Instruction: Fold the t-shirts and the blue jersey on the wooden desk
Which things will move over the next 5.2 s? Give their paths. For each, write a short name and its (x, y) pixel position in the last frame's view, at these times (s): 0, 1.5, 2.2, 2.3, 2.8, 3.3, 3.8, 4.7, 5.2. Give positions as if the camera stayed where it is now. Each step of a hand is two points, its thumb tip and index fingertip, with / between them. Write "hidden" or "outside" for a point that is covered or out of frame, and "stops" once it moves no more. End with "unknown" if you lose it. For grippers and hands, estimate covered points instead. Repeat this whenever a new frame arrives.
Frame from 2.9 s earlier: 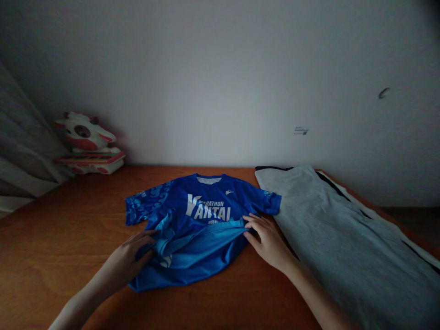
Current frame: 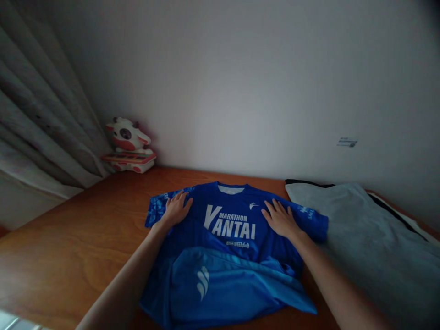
blue marathon jersey: (227, 247) (234, 262) (234, 272) (235, 269) (228, 257) (227, 255) (240, 246) (222, 253) (223, 252)
left hand: (191, 199)/(188, 193) (201, 239)/(200, 232) (171, 244)/(176, 241) (182, 225)/(186, 219) (189, 207)/(192, 200) (165, 198)/(159, 197) (162, 197)/(163, 193) (197, 218)/(203, 209) (184, 212)/(192, 208)
right hand: (264, 210)/(266, 202) (307, 290)/(305, 291) (281, 244)/(276, 234) (279, 229)/(273, 221) (278, 211)/(278, 204) (263, 214)/(266, 208) (185, 239)/(186, 220) (203, 202)/(206, 197) (205, 202)/(204, 198)

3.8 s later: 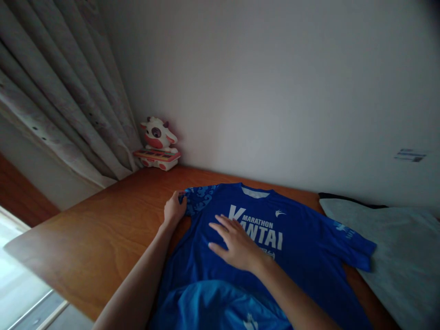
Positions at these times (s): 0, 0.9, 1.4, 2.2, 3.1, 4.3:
blue marathon jersey: (265, 261) (248, 267) (249, 266) (250, 263) (249, 268) (248, 267)
left hand: (186, 196)/(186, 193) (221, 223)/(227, 215) (208, 215)/(216, 212) (212, 227)/(217, 228) (217, 234)/(218, 208) (219, 210)/(222, 200)
right hand: (210, 245)/(210, 224) (227, 206)/(229, 201) (230, 207)/(228, 202) (246, 208)/(244, 205) (227, 222)/(239, 207) (223, 227)/(238, 206)

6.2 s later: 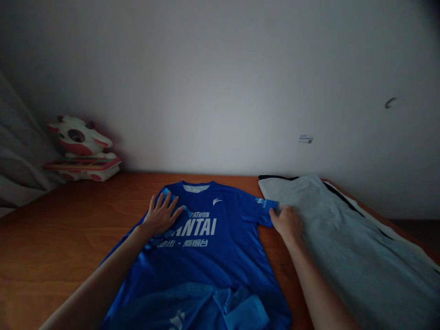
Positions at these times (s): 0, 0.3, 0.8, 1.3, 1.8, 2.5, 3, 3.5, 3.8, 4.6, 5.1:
blue marathon jersey: (198, 257) (199, 258) (199, 257) (198, 261) (199, 263) (197, 263) stops
left hand: (182, 209)/(180, 198) (223, 216)/(224, 211) (213, 200)/(218, 201) (221, 211)/(220, 202) (207, 203)/(209, 198) (202, 211)/(205, 203) (199, 211)/(200, 207) (191, 207)/(196, 204) (189, 207)/(191, 205) (198, 212)/(196, 213) (191, 207)/(192, 204)
right hand: (274, 207)/(283, 207) (271, 210)/(278, 208) (257, 201)/(259, 197) (236, 231)/(234, 210) (238, 228)/(231, 214) (237, 232)/(233, 230) (234, 236)/(227, 231) (234, 231)/(230, 231) (237, 232)/(234, 233) (234, 207)/(230, 206) (217, 202)/(226, 194)

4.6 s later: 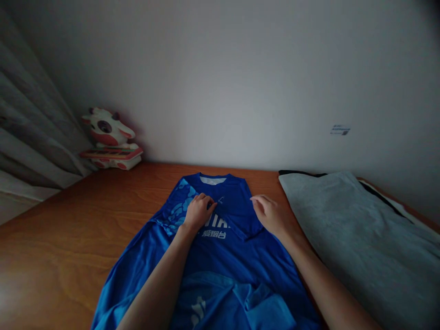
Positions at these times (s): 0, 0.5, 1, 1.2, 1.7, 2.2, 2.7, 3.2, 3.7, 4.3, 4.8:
blue marathon jersey: (212, 253) (213, 254) (223, 247) (223, 245) (221, 246) (221, 252) (222, 257) (222, 259) (221, 263) stops
left hand: (215, 203)/(213, 204) (208, 198)/(208, 195) (218, 198)/(213, 189) (220, 195)/(214, 188) (208, 207)/(213, 198) (160, 307)/(175, 264) (146, 274)/(151, 271) (154, 291)/(160, 278) (121, 329)/(118, 317) (134, 229)/(134, 215) (143, 269)/(145, 244)
right hand: (254, 201)/(249, 200) (235, 195)/(243, 188) (241, 191)/(250, 183) (241, 189)/(250, 182) (227, 209)/(224, 200) (292, 269)/(279, 261) (313, 293)/(306, 283) (317, 280)/(309, 273) (318, 286)/(307, 276) (313, 255)/(297, 245) (309, 294)/(303, 285)

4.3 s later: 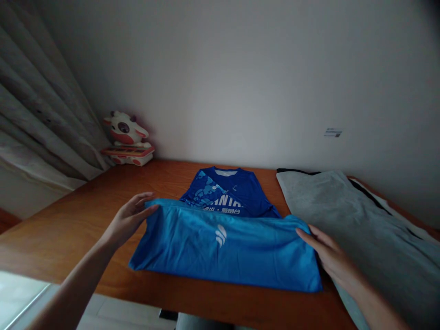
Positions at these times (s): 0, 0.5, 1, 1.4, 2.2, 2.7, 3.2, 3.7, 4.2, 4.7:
blue marathon jersey: (223, 234) (223, 237) (223, 242) (225, 223) (224, 246) (224, 242) (225, 242) (228, 235) (230, 228) (228, 230)
left hand: (159, 208)/(156, 200) (164, 241)/(163, 224) (162, 238)/(163, 236) (166, 193)/(167, 186) (177, 233)/(176, 215) (177, 206)/(181, 201) (178, 195)/(175, 193) (183, 184)/(178, 184) (189, 173)/(187, 170) (216, 196)/(211, 187)
right hand: (296, 231)/(286, 228) (293, 261)/(290, 258) (294, 254)/(293, 258) (291, 196)/(291, 196) (278, 251)/(277, 234) (280, 222)/(279, 218) (284, 209)/(292, 216) (286, 197)/(285, 200) (281, 190)/(277, 186) (246, 199)/(251, 192)

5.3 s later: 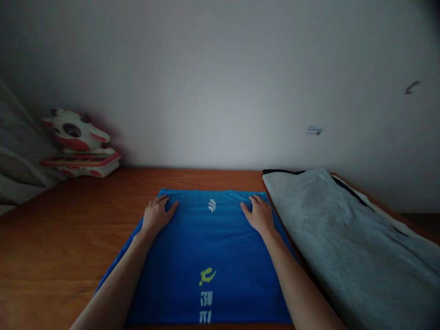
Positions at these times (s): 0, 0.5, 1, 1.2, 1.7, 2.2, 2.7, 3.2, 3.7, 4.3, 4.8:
blue marathon jersey: (210, 249) (209, 247) (211, 262) (218, 275) (385, 245) (365, 254) (365, 248) (365, 248) (365, 248) (365, 248) (384, 267)
left hand: (176, 202)/(170, 198) (174, 202)/(172, 200) (177, 207)/(177, 210) (186, 193)/(185, 196) (315, 135)/(312, 129) (269, 202)/(269, 200) (191, 217)/(194, 211) (197, 223)/(197, 212) stops
right hand: (244, 203)/(249, 197) (247, 202)/(248, 201) (252, 217)/(250, 217) (270, 230)/(266, 230) outside (384, 256)/(389, 253) (247, 221)/(245, 211) (234, 226)/(235, 212) (235, 229)/(235, 217) (235, 227)/(235, 216) (312, 224)/(296, 208)

